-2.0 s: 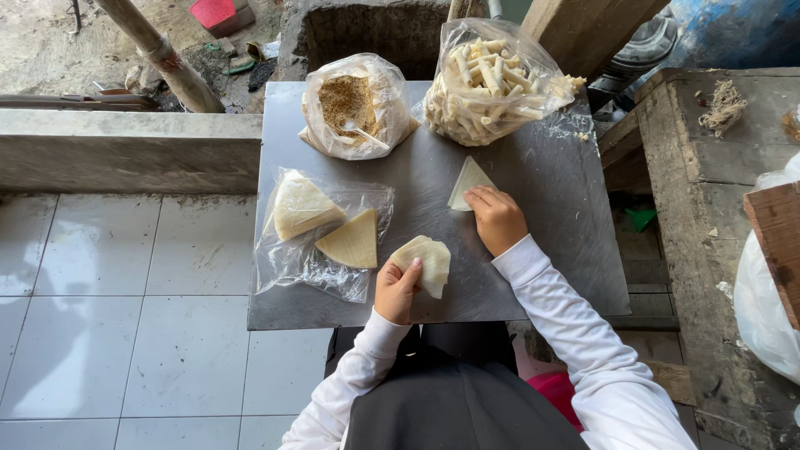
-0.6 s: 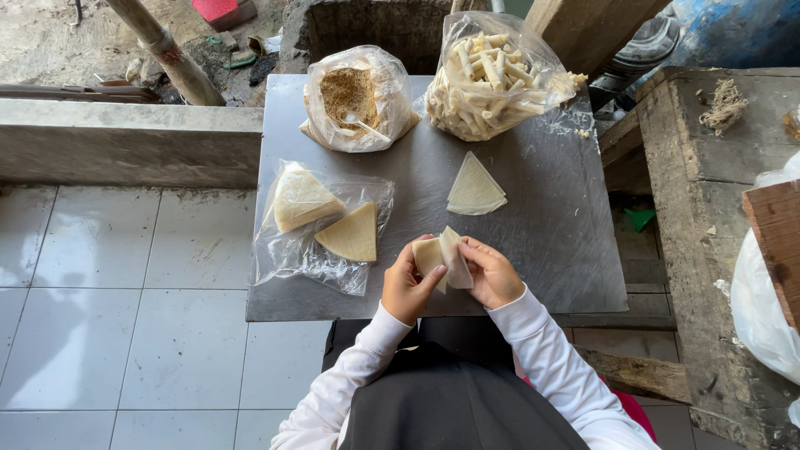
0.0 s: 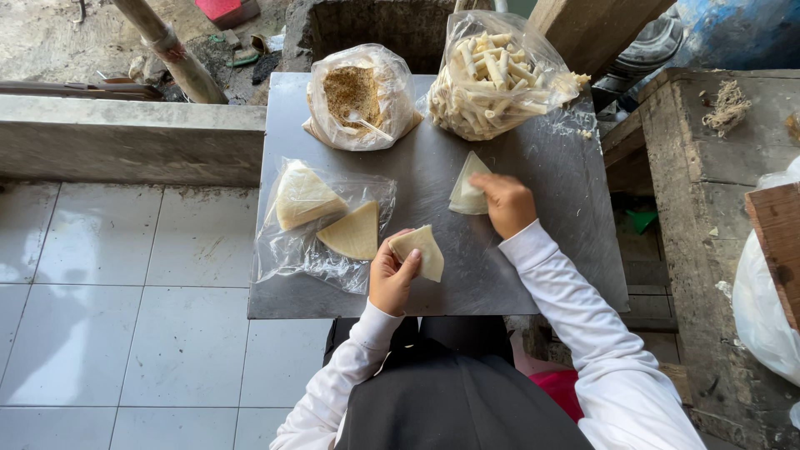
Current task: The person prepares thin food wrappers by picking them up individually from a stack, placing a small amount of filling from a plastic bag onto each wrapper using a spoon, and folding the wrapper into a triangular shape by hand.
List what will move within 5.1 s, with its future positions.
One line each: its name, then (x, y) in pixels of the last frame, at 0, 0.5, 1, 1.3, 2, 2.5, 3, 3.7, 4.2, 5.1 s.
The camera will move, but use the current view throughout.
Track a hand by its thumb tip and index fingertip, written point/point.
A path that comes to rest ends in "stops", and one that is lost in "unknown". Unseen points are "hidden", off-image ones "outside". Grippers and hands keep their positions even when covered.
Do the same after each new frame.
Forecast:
thin bunch of triangular wrappers: (420, 251) (424, 254) (427, 253) (428, 253) (431, 256) (438, 244) (440, 249) (434, 246) (440, 254) (413, 263)
left hand: (417, 252)/(412, 232) (422, 253)/(417, 233) (424, 253)/(421, 234) (425, 254)/(421, 234) (429, 256)/(427, 236) (407, 248)/(433, 236) (432, 268)/(435, 235) (431, 260)/(427, 234) (439, 263)/(436, 238) (416, 260)/(410, 241)
right hand: (483, 185)/(472, 178) (478, 202)/(468, 195) (476, 203)/(466, 194) (474, 204)/(467, 194) (458, 219)/(464, 202) (443, 267)/(447, 252) (454, 271)/(453, 258) (445, 269)/(447, 262) (453, 266)/(455, 257) (515, 189)/(513, 177)

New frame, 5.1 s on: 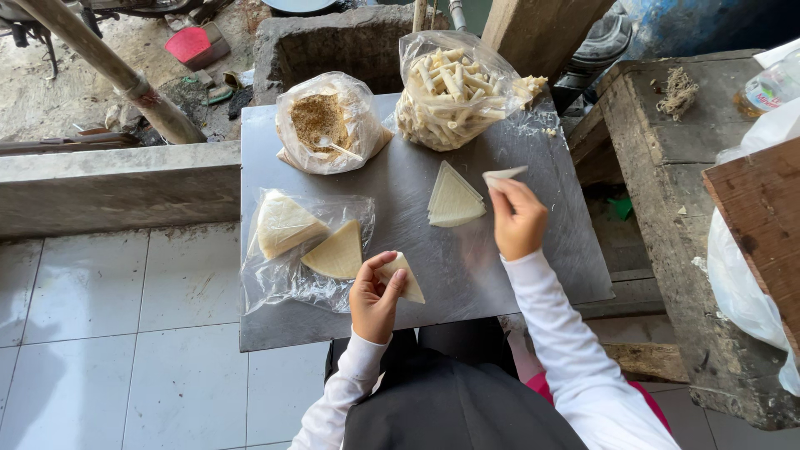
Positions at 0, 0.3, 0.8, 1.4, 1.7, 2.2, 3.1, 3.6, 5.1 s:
thin bunch of triangular wrappers: (400, 276) (400, 278) (407, 279) (414, 262) (415, 277) (405, 267) (419, 272) (440, 262) (461, 226)
single triangular wrapper: (504, 175) (455, 203) (458, 204) (458, 210) (458, 210) (458, 210) hidden hidden hidden
single triangular wrapper: hidden hidden hidden hidden hidden (492, 182) (461, 208) (463, 212) hidden
left hand: (402, 273)/(394, 255) (402, 276)/(394, 258) (406, 276)/(399, 257) (409, 276)/(405, 249) (420, 284)/(410, 258) (404, 277)/(397, 257) (414, 274)/(409, 253) (440, 263)/(434, 239) (440, 240)/(427, 219)
right hand: (491, 194)/(487, 182) (459, 214)/(451, 206) (457, 223)/(450, 214) (424, 283)/(430, 256) (417, 299)/(423, 271) (487, 208)/(484, 193) (457, 228)/(453, 214) (473, 246)/(447, 252) (471, 221)/(479, 213)

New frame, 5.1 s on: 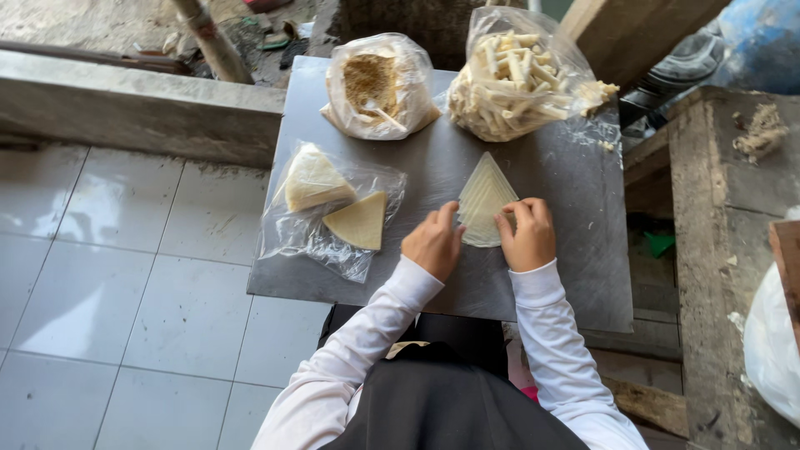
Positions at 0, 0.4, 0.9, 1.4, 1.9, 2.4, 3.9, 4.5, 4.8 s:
thick bunch of triangular wrappers: (359, 222) (359, 222) (351, 216) (361, 213) (406, 219) (441, 232) (415, 245) stops
left hand: (462, 230)/(453, 206) (317, 237)/(301, 213) (319, 243)/(297, 215) (330, 243)/(314, 218) (348, 227)/(393, 207) (394, 233)/(434, 217) (409, 241)/(412, 221) stops
right hand: (497, 217)/(508, 210) (406, 243)/(410, 232) (340, 237)/(339, 229) (360, 211)/(353, 212) (401, 251)/(402, 241) (433, 257)/(440, 244) (489, 230)/(479, 226) (483, 237)/(476, 233) (483, 241)/(474, 233)

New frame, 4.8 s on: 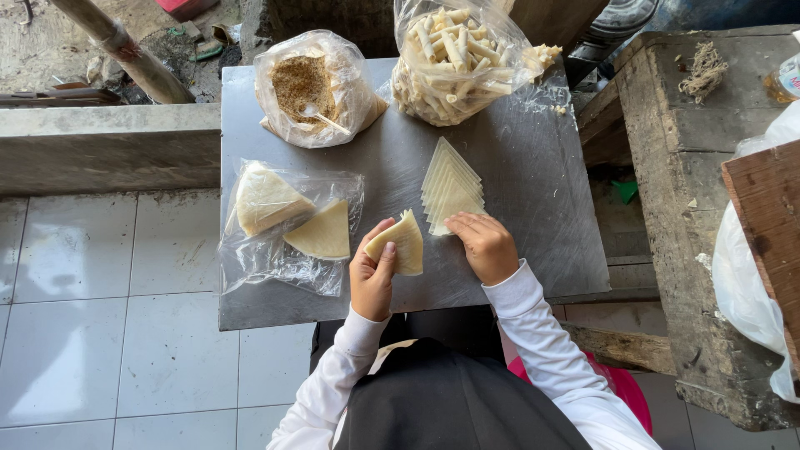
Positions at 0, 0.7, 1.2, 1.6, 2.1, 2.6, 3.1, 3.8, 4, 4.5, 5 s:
thick bunch of triangular wrappers: (399, 243) (419, 237) (419, 235) (420, 238) (422, 241) (422, 242) (428, 251) (426, 253) (423, 250) (395, 240) (389, 241)
single triangular wrapper: hidden hidden hidden hidden hidden hidden hidden (437, 253) (450, 247) (507, 198) (452, 216)
left hand: (391, 244)/(391, 222) (368, 241)/(411, 221) (411, 248)/(413, 220) (424, 249)/(418, 219) (429, 258)/(418, 221) (422, 258)/(417, 222) (429, 263)/(425, 227) (420, 253)/(426, 226) (417, 251)/(422, 225) (377, 242)/(379, 216) (369, 244)/(372, 220)
right hand: (460, 229)/(450, 222) (421, 261)/(423, 248) (428, 257)/(427, 254) (438, 251)/(433, 250) (436, 256)/(430, 252) (431, 257)/(429, 254) (432, 260)/(430, 258) (449, 251)/(445, 252) (464, 243)/(452, 239) (512, 202)/(512, 194) (460, 228)/(452, 223)

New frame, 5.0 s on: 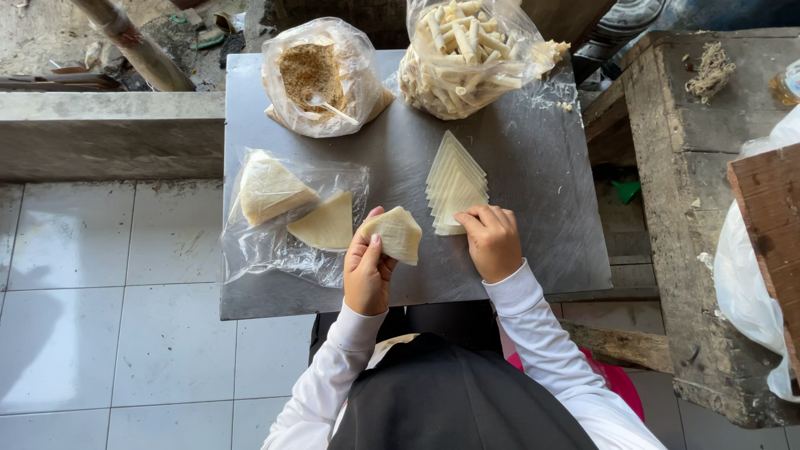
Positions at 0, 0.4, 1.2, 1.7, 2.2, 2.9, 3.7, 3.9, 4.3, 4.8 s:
thick bunch of triangular wrappers: (395, 234) (403, 237) (420, 234) (424, 254) (404, 241) (407, 242) (435, 235) (431, 234) (434, 238) (436, 239)
single triangular wrapper: hidden hidden hidden (446, 254) (480, 195) (463, 218) stops
left hand: (375, 236)/(378, 212) (383, 238)/(387, 213) (402, 240)/(412, 218) (438, 260)/(426, 227) (403, 239)/(394, 213) (408, 241)/(399, 214) (417, 243)/(423, 213) (426, 254)/(421, 214) (431, 254)/(422, 213) (433, 251)/(425, 214)
right hand: (466, 222)/(458, 216) (463, 231)/(455, 224) (426, 255)/(426, 252) (445, 257)/(444, 249) (487, 208)/(480, 200) (472, 233)/(463, 230) (440, 261)/(451, 241) (434, 259)/(443, 242) (447, 249)/(449, 245) (448, 254)/(450, 251)

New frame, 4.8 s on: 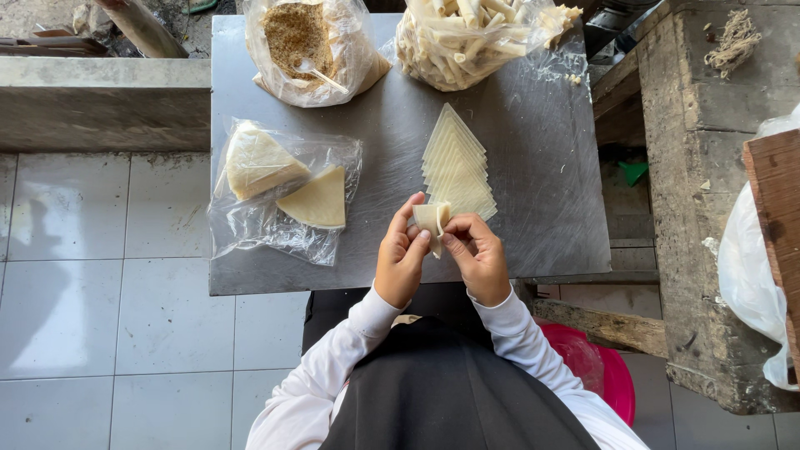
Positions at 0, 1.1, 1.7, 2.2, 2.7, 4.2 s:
thick bunch of triangular wrappers: (431, 221) (436, 223) (445, 228) (442, 224) (395, 216) (405, 219)
single triangular wrapper: hidden hidden hidden (454, 229) (505, 168) (457, 209)
left hand: (428, 233)/(420, 195) (431, 230)/(431, 200) (434, 232)/(436, 216) (428, 230)/(427, 211) (378, 215)/(374, 199) (391, 219)/(387, 201)
right hand: (443, 237)/(445, 234) (442, 242)/(445, 238) (449, 237)/(453, 224) (448, 243)/(467, 214) (495, 184)/(500, 163) (449, 231)/(457, 217)

